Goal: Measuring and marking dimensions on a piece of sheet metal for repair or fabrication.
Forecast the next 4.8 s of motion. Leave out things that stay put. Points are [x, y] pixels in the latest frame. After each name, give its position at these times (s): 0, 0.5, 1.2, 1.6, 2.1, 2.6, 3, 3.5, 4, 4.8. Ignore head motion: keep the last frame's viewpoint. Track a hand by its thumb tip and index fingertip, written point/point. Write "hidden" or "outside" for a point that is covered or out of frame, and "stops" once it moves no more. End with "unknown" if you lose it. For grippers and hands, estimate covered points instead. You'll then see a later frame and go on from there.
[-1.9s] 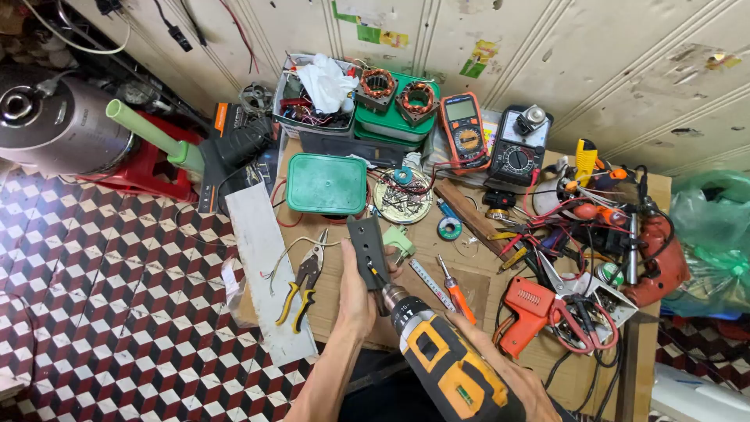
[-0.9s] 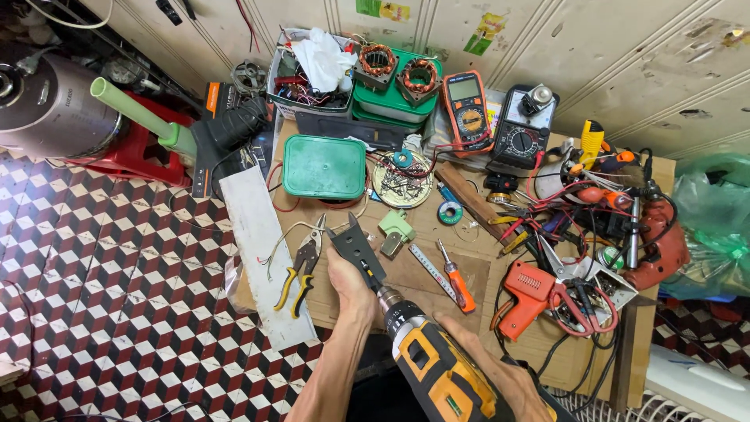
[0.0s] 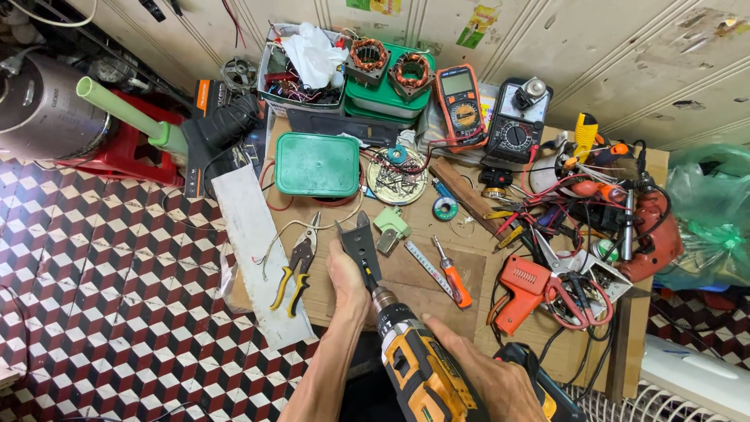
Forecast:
yellow and black cordless drill: [422, 370] [415, 369] [422, 382] [650, 420] [615, 374] [626, 347] [608, 350] stops
dark grey plastic housing with metal shaft: [360, 250] [357, 251] [366, 253] [452, 258] [494, 262] [483, 255] [469, 248] [443, 251] [448, 251] [441, 248]
left hand: [334, 238]/[360, 235] [335, 244]/[360, 238] [347, 237]/[368, 234] [432, 229]/[458, 237] [478, 235]/[498, 251] [461, 232]/[486, 240] [450, 231]/[479, 235] [418, 215]/[444, 231] [427, 212]/[455, 228] [440, 213]/[449, 224]
right hand: [448, 391]/[436, 310] [431, 389]/[428, 304] [455, 374]/[435, 321] [605, 413]/[618, 401] [609, 362]/[596, 351] [611, 343]/[580, 348] [477, 304]/[464, 303] [454, 309]/[449, 292] [451, 298]/[451, 313] [429, 289]/[431, 283]

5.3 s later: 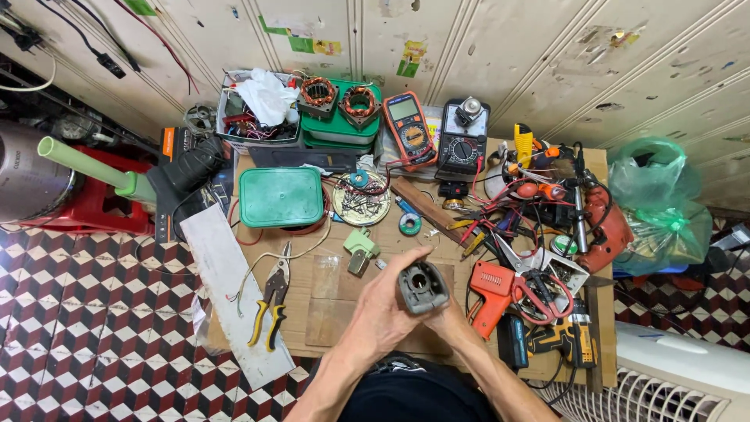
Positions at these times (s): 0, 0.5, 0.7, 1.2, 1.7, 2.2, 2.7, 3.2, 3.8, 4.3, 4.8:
dark grey plastic housing with metal shaft: [422, 288] [425, 293] [401, 269] [391, 269] [389, 271] [366, 289] stops
left hand: [437, 309]/[424, 249] [439, 313]/[429, 252] [420, 295]/[386, 241] [403, 292]/[381, 251] [380, 277]/[385, 257] [315, 226]/[357, 238] [313, 224]/[357, 248] [311, 226]/[357, 247] [310, 230]/[356, 248] [308, 231]/[352, 249] [305, 237]/[350, 252]
right hand: [401, 299]/[404, 280] [405, 303]/[410, 281] [395, 305]/[395, 312] [385, 313]/[390, 324] [378, 313]/[385, 320] [362, 329]/[393, 353] [359, 328]/[386, 349] [359, 327]/[391, 350] [359, 328]/[390, 349] [359, 329]/[391, 349] [363, 338]/[384, 336]

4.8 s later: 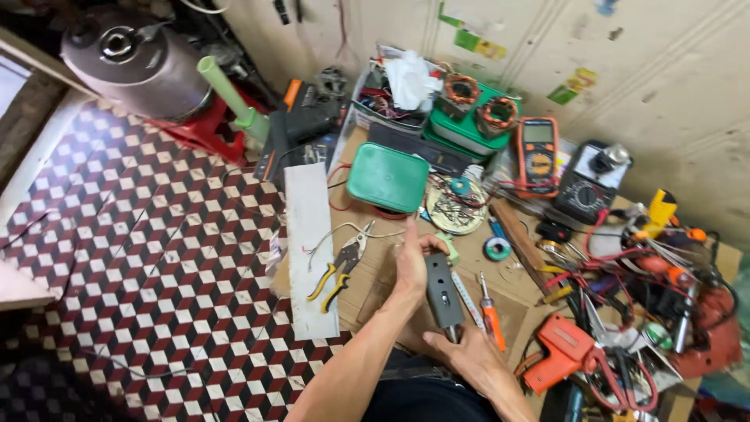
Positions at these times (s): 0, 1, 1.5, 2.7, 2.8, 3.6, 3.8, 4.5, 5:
dark grey plastic housing with metal shaft: [443, 292] [416, 304] [416, 315] [469, 299] [474, 299] [493, 304] [495, 306] [501, 276] [502, 283]
short strip of measuring tape: [468, 300] [468, 300] [464, 284] [497, 299] [505, 306] [521, 303] [520, 305] [512, 295] [538, 318]
left hand: [405, 221]/[441, 252] [381, 251]/[415, 272] [390, 242]/[420, 274] [437, 221]/[474, 254] [438, 222]/[474, 250] [477, 227]/[491, 262] [478, 225]/[491, 268] [506, 277]/[491, 250] [495, 264]/[490, 239]
right hand: [427, 338]/[444, 344] [405, 327]/[425, 293] [464, 293]/[474, 284] [496, 314]/[512, 292] [482, 318]/[506, 296] [519, 318]/[508, 312] [518, 320]/[507, 317] [511, 311]/[532, 291] [554, 337]/[542, 327]

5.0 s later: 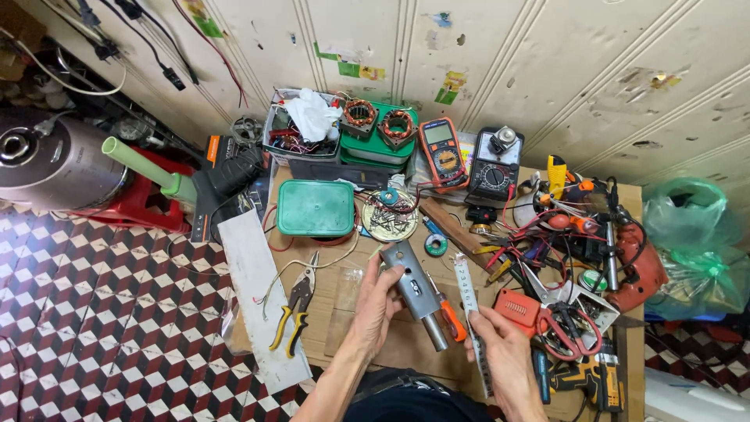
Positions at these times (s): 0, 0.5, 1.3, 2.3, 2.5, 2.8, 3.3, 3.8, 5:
short strip of measuring tape: [469, 302] [445, 291] [420, 281] [415, 283] stops
left hand: [397, 268]/[395, 246] [397, 270]/[392, 250] [409, 278]/[395, 259] [402, 280]/[394, 262] [402, 280]/[393, 262] [403, 280]/[394, 262] [396, 275]/[394, 263] [391, 274]/[395, 264] [400, 278]/[394, 266]
right hand: [474, 317]/[466, 310] [459, 316]/[456, 298] [436, 307]/[434, 288] stops

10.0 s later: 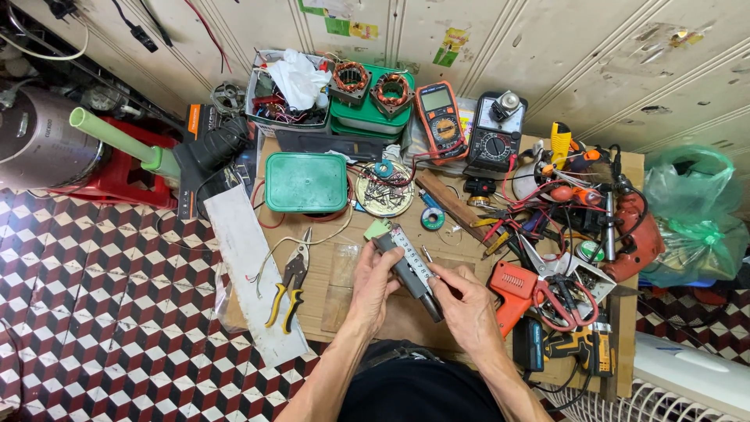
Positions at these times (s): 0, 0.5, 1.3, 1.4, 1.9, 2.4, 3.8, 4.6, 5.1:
dark grey plastic housing with metal shaft: [404, 266] [410, 270] [364, 286] stops
short strip of measuring tape: [414, 258] [442, 266] [426, 295] [415, 304] [377, 354] [362, 312] [497, 325] [457, 312] [458, 311]
long rectangular piece of sheet metal: [254, 275] [254, 275] [254, 275] [254, 275] [235, 272] [182, 301] [378, 210] [382, 209] [387, 209]
left hand: [398, 251]/[392, 237] [405, 256]/[395, 248] [324, 330]/[331, 330] [290, 359]/[295, 359] [253, 360]/[257, 355] [173, 381]/[182, 376] [419, 290]/[427, 282] [420, 281]/[426, 286] [436, 289]/[441, 285]
right hand: [431, 283]/[430, 264] [451, 284]/[448, 270] [438, 309]/[436, 302] [427, 317]/[427, 311] [397, 359]/[398, 352] [378, 324]/[382, 321] [512, 351]/[508, 348] [482, 335]/[480, 329] [482, 330]/[483, 321]

